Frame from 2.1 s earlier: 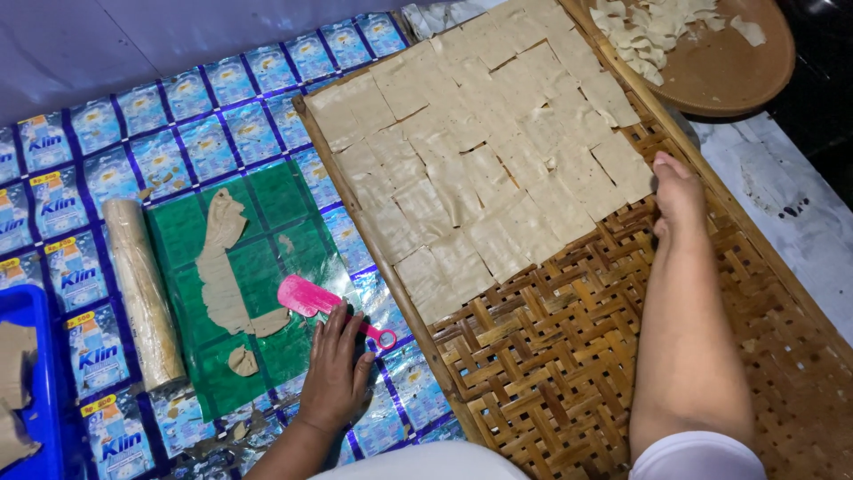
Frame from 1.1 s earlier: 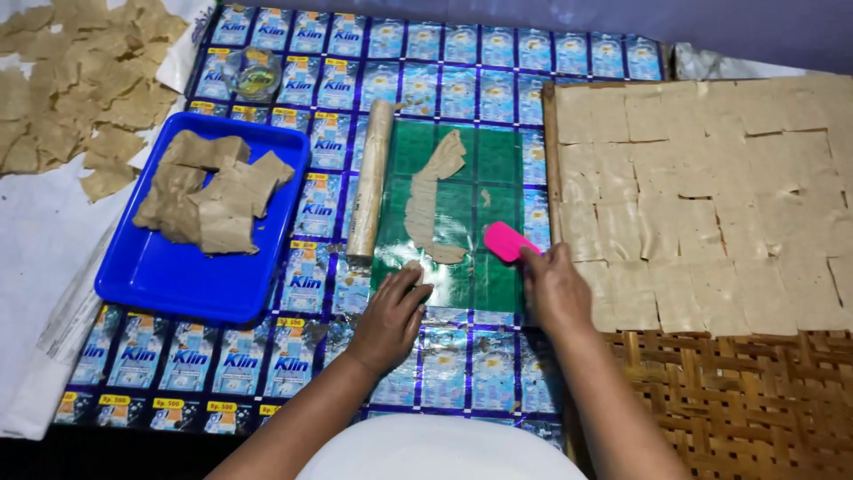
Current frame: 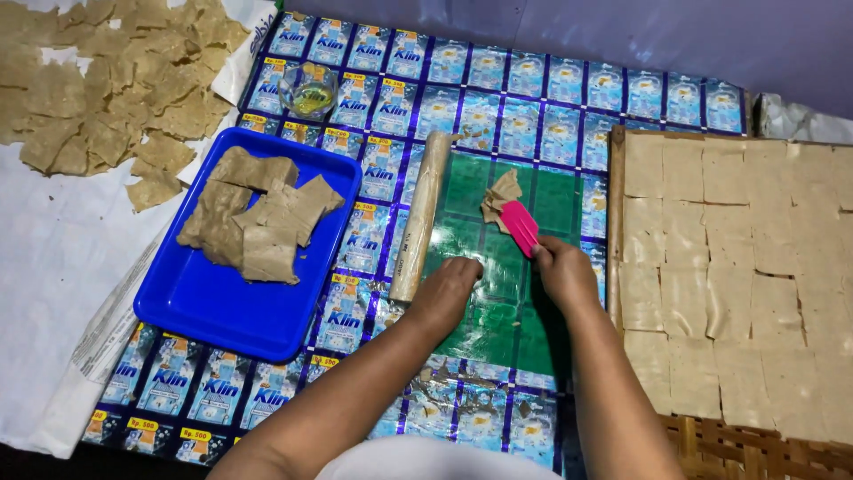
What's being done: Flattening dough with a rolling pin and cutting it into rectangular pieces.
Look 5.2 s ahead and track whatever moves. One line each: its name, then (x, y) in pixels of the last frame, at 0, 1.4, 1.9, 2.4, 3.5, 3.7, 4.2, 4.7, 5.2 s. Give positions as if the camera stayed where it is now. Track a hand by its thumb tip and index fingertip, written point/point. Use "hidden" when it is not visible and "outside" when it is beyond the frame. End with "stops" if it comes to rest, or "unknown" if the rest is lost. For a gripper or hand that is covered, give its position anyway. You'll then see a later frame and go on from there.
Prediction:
wooden rolling pin: (421, 216) (421, 216) (421, 216) (421, 216) (500, 228) (502, 230) (502, 230) (503, 244) (501, 238)
pink plastic spatula: (530, 243) (514, 263) (530, 299) (499, 347) (499, 364) stops
thin tan dough sheet: (500, 197) (499, 228) (514, 238) (520, 234) (514, 220) stops
left hand: (475, 283)/(477, 275) (481, 250)/(490, 240) (484, 251)/(517, 212) (494, 255)/(517, 230) (477, 243)/(490, 211) (493, 205)/(484, 185) (483, 195)/(478, 170) (471, 259)/(475, 219) (480, 201)/(477, 178)
right hand: (537, 251)/(534, 242) (521, 295)/(511, 260) (528, 325)/(531, 295) (502, 378)/(494, 340) (537, 201)/(539, 200) (543, 211)/(544, 186) (538, 204)/(550, 176) (534, 266)/(538, 228) (537, 216)/(552, 194)

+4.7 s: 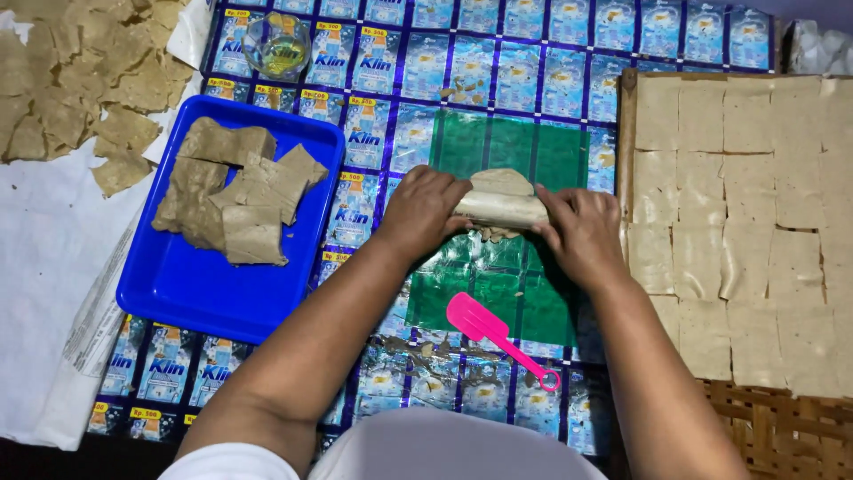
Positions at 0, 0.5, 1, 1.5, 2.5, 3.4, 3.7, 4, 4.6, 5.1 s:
wooden rolling pin: (501, 209) (499, 202) (495, 214) (492, 251) (495, 212) (503, 193) (497, 216) (500, 203) (546, 203) (499, 227)
thin tan dough sheet: (500, 187) (500, 187) (500, 187) (486, 216) (497, 239) (497, 239) (497, 239) (504, 239) (495, 230) (495, 230)
left hand: (466, 227)/(469, 184) (473, 164)/(470, 138) (463, 192)/(460, 164) (452, 263)/(458, 231) (459, 225)/(463, 190) (469, 153)/(462, 126) (465, 208)/(466, 169) (488, 289)/(495, 243) (449, 196)/(458, 173) (471, 198)/(466, 174)
right hand: (535, 232)/(539, 191) (538, 177)/(555, 151) (531, 199)/(546, 169) (519, 198)/(522, 182) (539, 188)/(538, 179) (536, 147)/(555, 113) (530, 193)/(544, 158) (538, 255)/(557, 215) (573, 262)/(604, 229) (531, 221)/(549, 193)

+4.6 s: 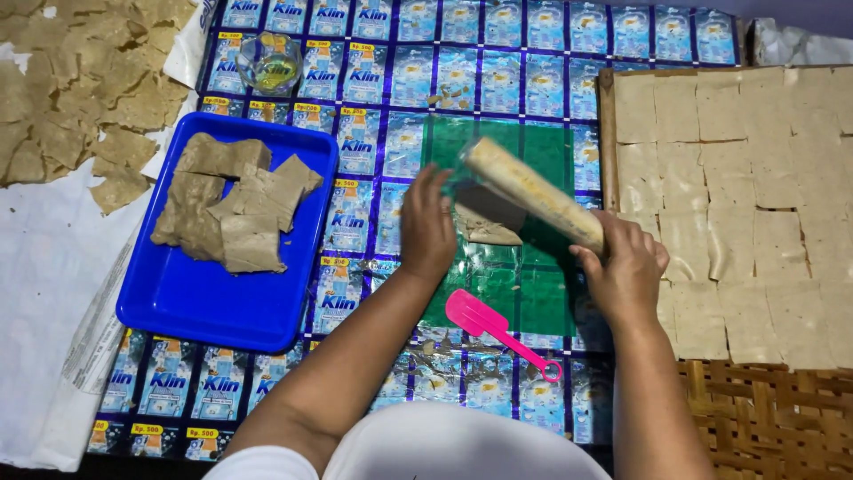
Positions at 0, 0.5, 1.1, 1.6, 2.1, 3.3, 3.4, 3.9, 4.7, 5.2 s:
wooden rolling pin: (537, 196) (493, 223) (501, 206) (497, 259) (498, 204) (494, 266) (492, 252) (497, 274) (496, 229) (497, 204)
left hand: (444, 194)/(451, 171) (464, 196)/(458, 173) (463, 170)/(457, 139) (449, 273)/(452, 237) (461, 163)/(453, 134) (449, 299)/(442, 258) (454, 274)/(444, 231) (451, 305)/(442, 263) (467, 213)/(458, 174) (475, 167)/(455, 143)
right hand: (567, 252)/(594, 218) (524, 215)/(540, 187) (530, 175)/(548, 146) (526, 285)/(558, 242) (531, 174)/(548, 149) (519, 297)/(542, 250) (519, 275)/(545, 229) (514, 312)/(546, 267) (527, 215)/(546, 175) (529, 197)/(549, 178)

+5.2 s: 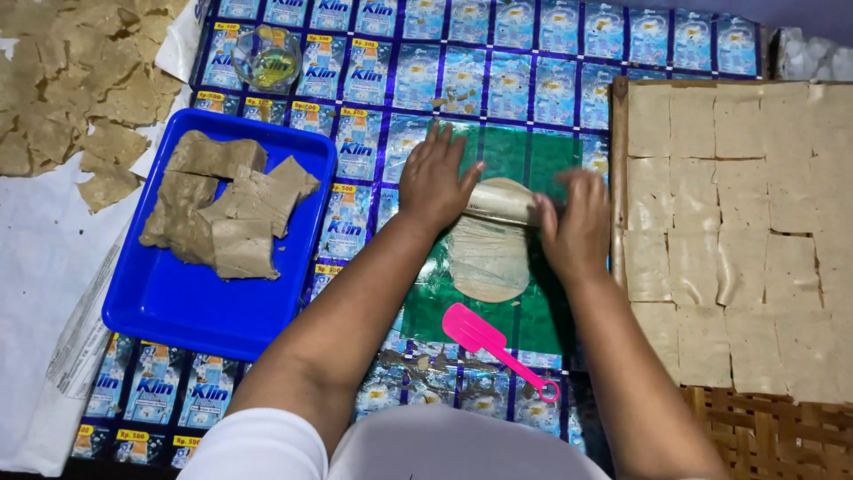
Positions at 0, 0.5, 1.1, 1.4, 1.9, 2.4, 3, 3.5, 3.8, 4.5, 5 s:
wooden rolling pin: (503, 204) (459, 172) (409, 161) (409, 159) (409, 159) (407, 161) (407, 160) (407, 163) (406, 164) (408, 162) (410, 158)
pink plastic spatula: (496, 348) (497, 344) (612, 216) (599, 197) (550, 190) (532, 201) (587, 273) (507, 267) (531, 269) (522, 335) (525, 263)
left hand: (482, 165)/(463, 140) (423, 223)/(405, 196) (400, 223)/(379, 193) stops
right hand: (535, 199)/(557, 180) (497, 352)/(509, 332) (589, 215)/(593, 197) (583, 204)/(581, 199) (536, 202)/(533, 194) (519, 210)/(514, 199) (569, 275)/(566, 274) (496, 268)/(491, 267) (525, 263)/(534, 259) (524, 307)/(535, 309) (526, 241)/(540, 241)

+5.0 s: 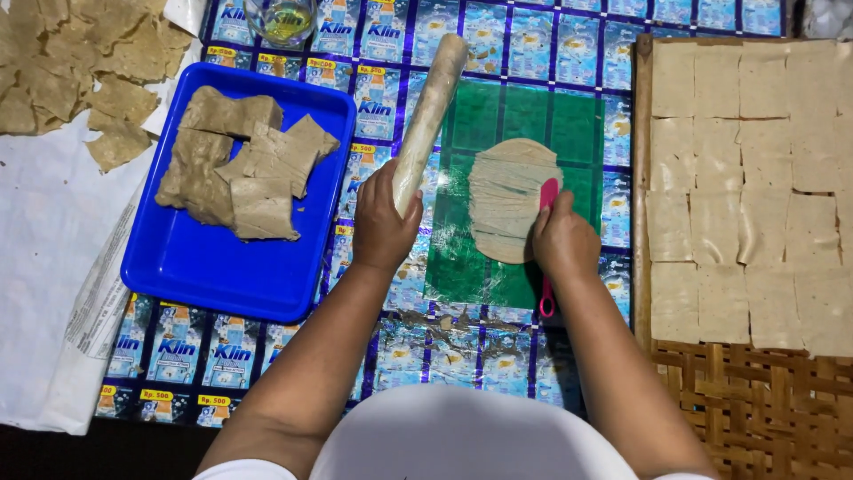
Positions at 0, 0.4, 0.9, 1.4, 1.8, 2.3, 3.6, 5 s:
pink plastic spatula: (546, 233) (547, 218) (501, 305) (505, 260) (509, 200) (626, 186) (590, 260) (562, 204)
left hand: (417, 193)/(397, 163) (417, 194)/(397, 163) (417, 195)/(398, 164) (418, 194)/(399, 166) (419, 196)/(400, 165) (420, 197)/(400, 166) (418, 195)/(397, 165) (463, 223)/(481, 183)
right hand: (544, 211)/(558, 211) (544, 197)/(558, 195) (497, 288)/(512, 279) (502, 240)/(518, 232) (509, 180)/(521, 174) (608, 169)/(615, 174) (573, 254)/(584, 265) (560, 207)/(568, 213)

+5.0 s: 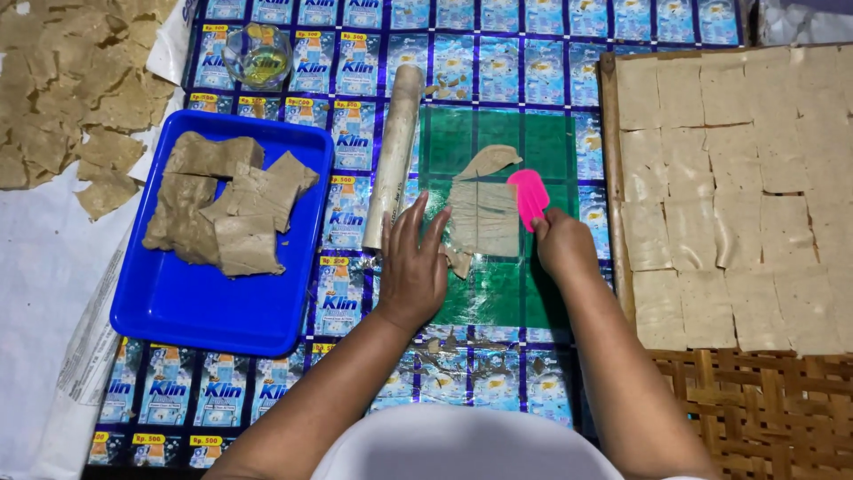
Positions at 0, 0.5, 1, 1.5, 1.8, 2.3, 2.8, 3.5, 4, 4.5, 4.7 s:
pink plastic spatula: (538, 221) (494, 243) (531, 245) (548, 245) (555, 245) (483, 257) (554, 235) (526, 262) (539, 266) stops
small rectangular dough piece: (496, 200) (485, 219) (499, 210) (504, 212) (504, 212) (465, 224) (519, 200) (525, 202) stops
larger rectangular dough piece: (497, 236) (497, 236) (497, 236) (497, 236) (497, 236) (497, 236) (497, 236) (492, 243) (479, 253) (540, 301) (573, 327)
left hand: (435, 247)/(449, 209) (439, 209)/(469, 206) (432, 206)/(468, 206) (435, 205)/(471, 208) (437, 205)/(472, 210) (435, 201)/(472, 208) (461, 206)/(473, 209) (489, 234)/(476, 214) (484, 248)/(487, 217) (530, 289)/(540, 258) (545, 301)/(551, 276)
right hand: (536, 224)/(545, 230) (510, 279)/(500, 246) (531, 272)/(532, 238) (544, 257)/(548, 253) (558, 257)/(555, 254) (502, 286)/(492, 261) (554, 261)/(557, 235) (534, 279)/(530, 276) (542, 275)/(548, 263) (570, 293)/(557, 282) (594, 322)/(590, 311)

